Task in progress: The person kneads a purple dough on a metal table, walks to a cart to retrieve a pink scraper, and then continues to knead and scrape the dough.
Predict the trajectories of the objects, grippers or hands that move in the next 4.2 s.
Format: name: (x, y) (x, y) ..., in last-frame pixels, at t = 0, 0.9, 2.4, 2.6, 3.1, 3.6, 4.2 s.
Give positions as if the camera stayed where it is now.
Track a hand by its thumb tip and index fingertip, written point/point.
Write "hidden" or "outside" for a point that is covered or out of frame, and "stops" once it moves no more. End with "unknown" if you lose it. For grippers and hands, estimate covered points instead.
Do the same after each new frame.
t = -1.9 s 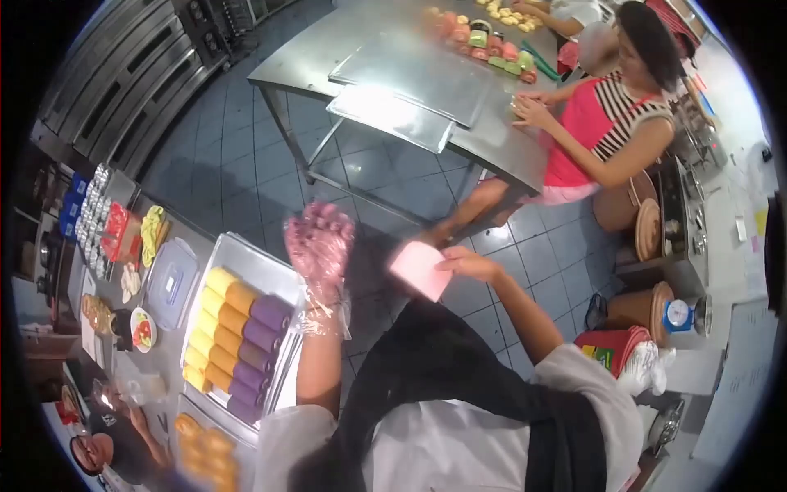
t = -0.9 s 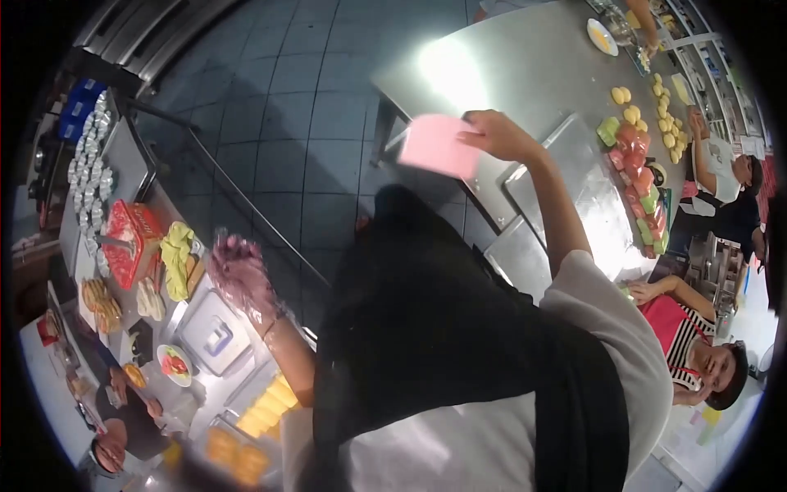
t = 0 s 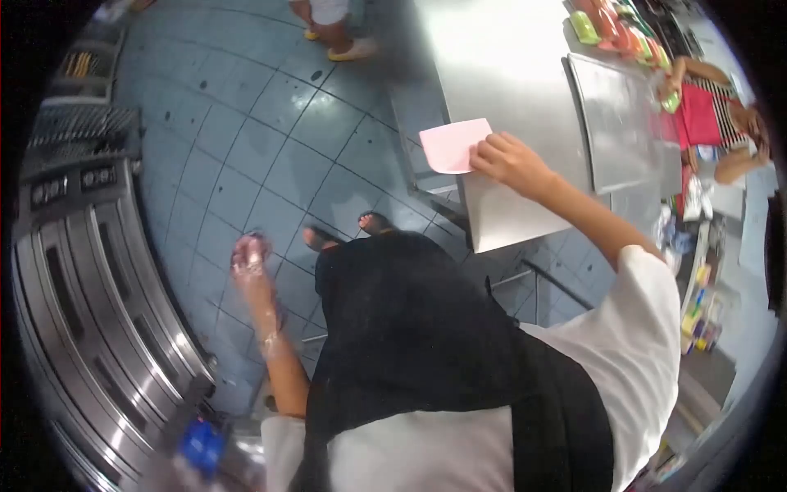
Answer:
pink plastic dough scraper: (455, 145) (245, 34) hidden hidden hidden hidden hidden
left hand: (247, 241)/(251, 235) (161, 73)/(165, 70) unknown
right hand: (484, 159)/(474, 150) (245, 29)/(265, 34) unknown

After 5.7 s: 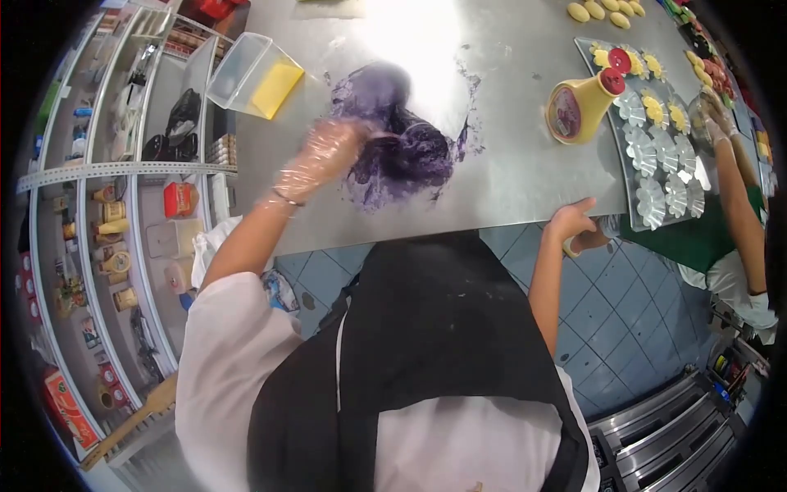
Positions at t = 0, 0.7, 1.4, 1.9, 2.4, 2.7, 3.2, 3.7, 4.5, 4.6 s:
pink plastic dough scraper: (366, 129) (365, 65) (361, 143) (321, 83) (354, 125) (317, 110) (359, 38) (489, 97) (370, 159) (309, 143)
left hand: (358, 133)/(367, 126) (384, 63)/(364, 66) (345, 160)/(352, 143) (325, 104)/(329, 92) (328, 134)/(327, 130) (324, 129)/(321, 129) (368, 28)/(358, 24) (495, 105)/(485, 102) (348, 156)/(356, 143) (315, 143)/(320, 133)
right hand: (593, 199)/(591, 226) (595, 195)/(598, 212) (591, 199)/(589, 221) (592, 200)/(590, 216) (594, 198)/(590, 216) (592, 199)/(590, 217) (593, 197)/(596, 210) (594, 200)/(595, 215) (593, 199)/(591, 219) (592, 200)/(590, 220)

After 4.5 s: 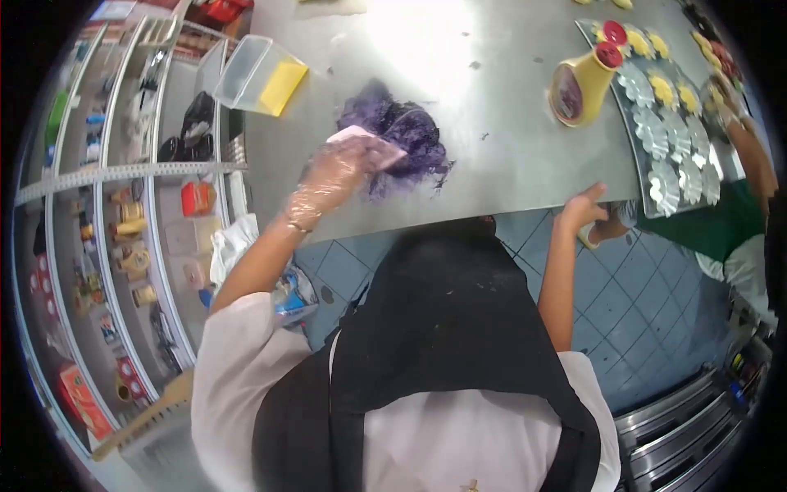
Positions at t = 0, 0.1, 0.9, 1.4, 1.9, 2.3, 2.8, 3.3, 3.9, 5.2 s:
pink plastic dough scraper: (370, 149) (307, 136) (335, 137) (367, 93) (330, 129) (406, 57) (370, 119) (372, 141) (369, 213) (384, 158)
purple dough: (400, 133) (390, 139) (401, 139) (411, 131) (412, 136) (417, 132) (410, 137) (409, 136) (405, 135) (400, 101)
left hand: (348, 146)/(355, 133) (313, 135)/(317, 125) (337, 120)/(327, 119) (367, 100)/(378, 83) (326, 116)/(330, 112) (410, 64)/(425, 58) (375, 132)/(388, 118) (369, 145)/(378, 124) (368, 220)/(375, 205) (389, 165)/(395, 154)

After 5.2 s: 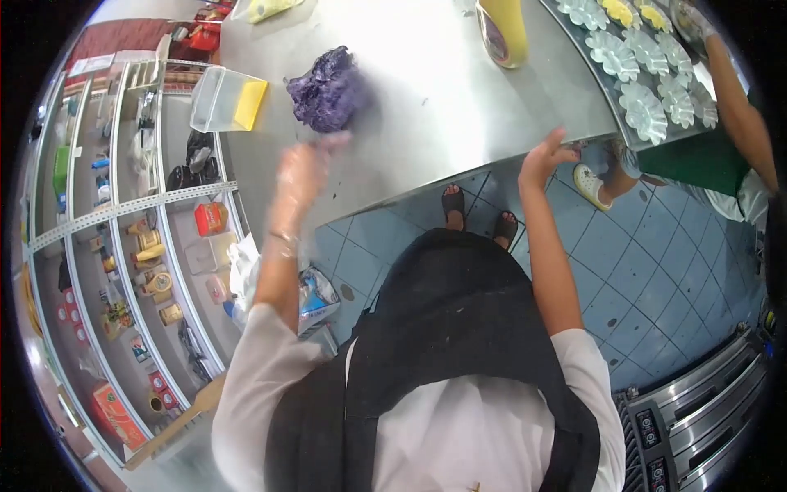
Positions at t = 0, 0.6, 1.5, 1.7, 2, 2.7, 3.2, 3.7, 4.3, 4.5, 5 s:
pink plastic dough scraper: (327, 145) (307, 131) (399, 127) (363, 69) (321, 86) (325, 61) (266, 123) (271, 120) (273, 156) stops
purple dough: (330, 91) (320, 81) (325, 76) (315, 74) (335, 74) (313, 85) (316, 84) (316, 84) (338, 71) (333, 74) (299, 100)
left hand: (331, 151)/(339, 140) (293, 148)/(306, 131) (381, 128)/(383, 115) (356, 75)/(357, 70) (307, 84)/(300, 85) (311, 80)/(316, 59) (252, 128)/(257, 114) (289, 128)/(255, 98) (326, 56)/(320, 39) (335, 84)/(324, 85) (297, 145)/(281, 138)
right hand: (560, 128)/(577, 138) (562, 128)/(583, 150) (564, 128)/(582, 149) (564, 131)/(581, 143) (562, 129)/(577, 137) (568, 130)/(578, 134) (574, 121)/(580, 128) (572, 115)/(586, 147) (568, 113)/(586, 150) stops

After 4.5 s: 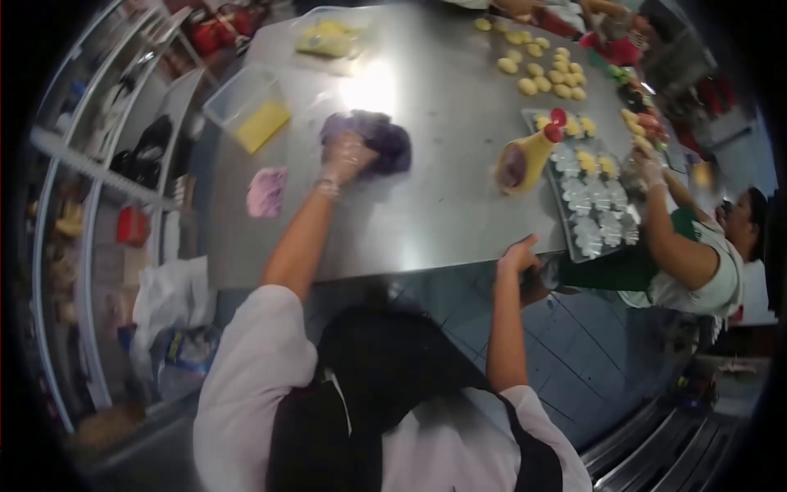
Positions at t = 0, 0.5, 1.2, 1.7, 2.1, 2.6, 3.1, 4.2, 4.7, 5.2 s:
purple dough: (370, 143) (391, 155) (382, 146) (372, 140) (381, 178) (385, 139) (370, 127) (391, 132) (395, 135) (386, 142)
left hand: (373, 153)/(359, 148) (385, 195)/(360, 179) (377, 161)/(381, 119) (383, 133)/(366, 114) (397, 238)/(381, 234) (393, 104)/(397, 65) (396, 127)/(370, 94) (400, 101)/(405, 69) (417, 148)/(419, 113) (395, 179)/(379, 163)

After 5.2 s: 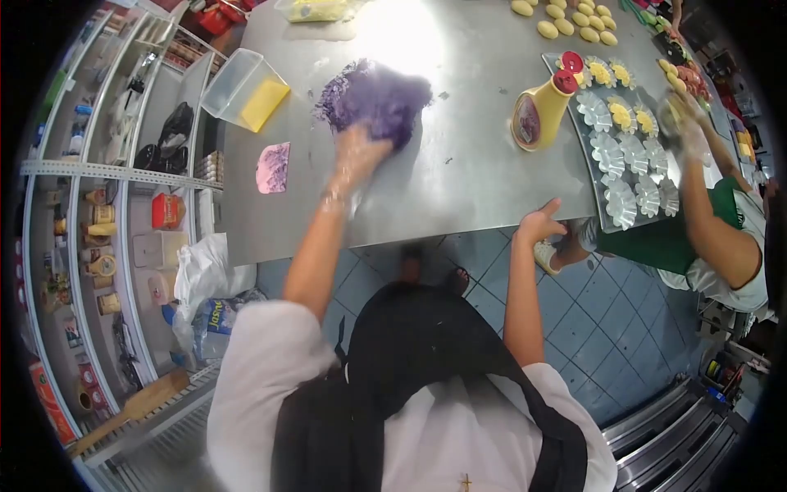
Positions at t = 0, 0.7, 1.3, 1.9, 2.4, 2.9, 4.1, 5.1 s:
purple dough: (381, 105) (369, 92) (393, 92) (382, 108) (395, 108) (405, 90) (385, 97) (388, 107)
left hand: (393, 143)/(376, 127) (352, 65)/(352, 35) (398, 107)/(384, 62) (396, 133)/(383, 125) (377, 127)/(364, 102) (424, 97)/(416, 50) (366, 61)/(350, 40) (397, 141)/(387, 128)

